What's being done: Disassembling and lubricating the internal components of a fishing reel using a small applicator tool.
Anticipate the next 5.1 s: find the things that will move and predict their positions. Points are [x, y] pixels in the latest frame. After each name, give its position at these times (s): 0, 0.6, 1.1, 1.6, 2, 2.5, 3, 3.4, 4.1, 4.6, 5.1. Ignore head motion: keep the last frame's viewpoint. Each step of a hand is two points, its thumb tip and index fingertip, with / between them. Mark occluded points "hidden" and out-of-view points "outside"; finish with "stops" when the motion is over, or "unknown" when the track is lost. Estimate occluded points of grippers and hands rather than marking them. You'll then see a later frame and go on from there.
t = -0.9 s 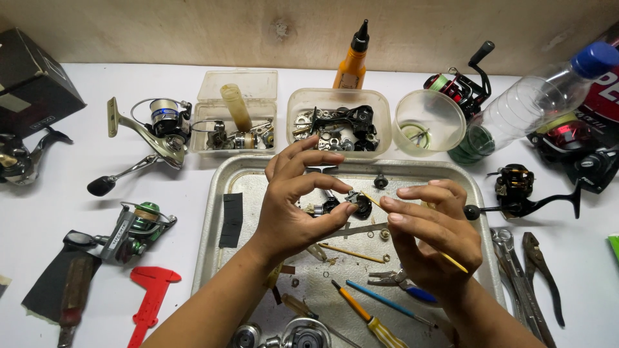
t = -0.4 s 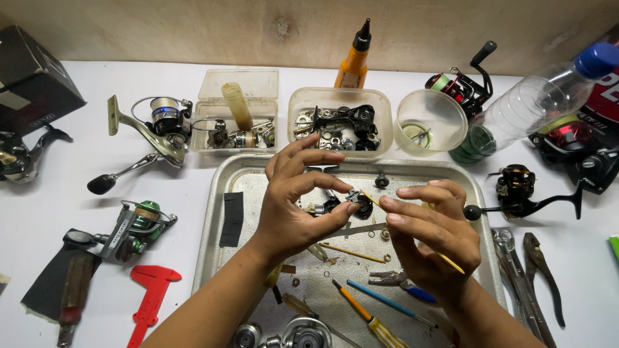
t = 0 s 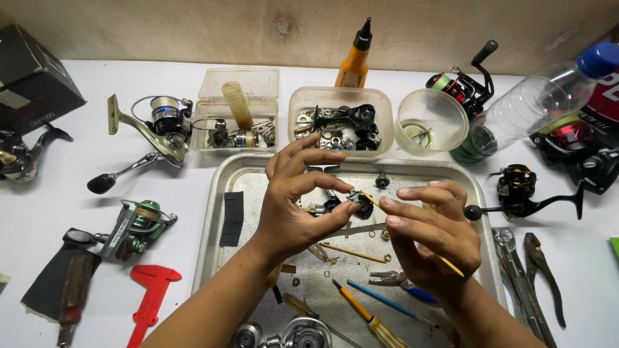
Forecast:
thin wooden applicator stick: [412, 234] [410, 239] [422, 222] [414, 228] [414, 228] [421, 219] [425, 204] stops
small metal reel part: [354, 196] [353, 195] [358, 203] [356, 201] [356, 201] [357, 203] stops
left hand: [356, 205]/[347, 193] [355, 205]/[348, 193] [360, 213]/[355, 199] [359, 210]/[353, 198] [358, 210]/[352, 197] [359, 212]/[354, 198] [362, 216]/[358, 202] stops
right hand: [392, 227]/[388, 225] [389, 233]/[388, 233] [400, 223]/[402, 210] [392, 225]/[393, 222] [393, 226]/[393, 223] [400, 217]/[401, 206] [412, 206]/[411, 190] stops

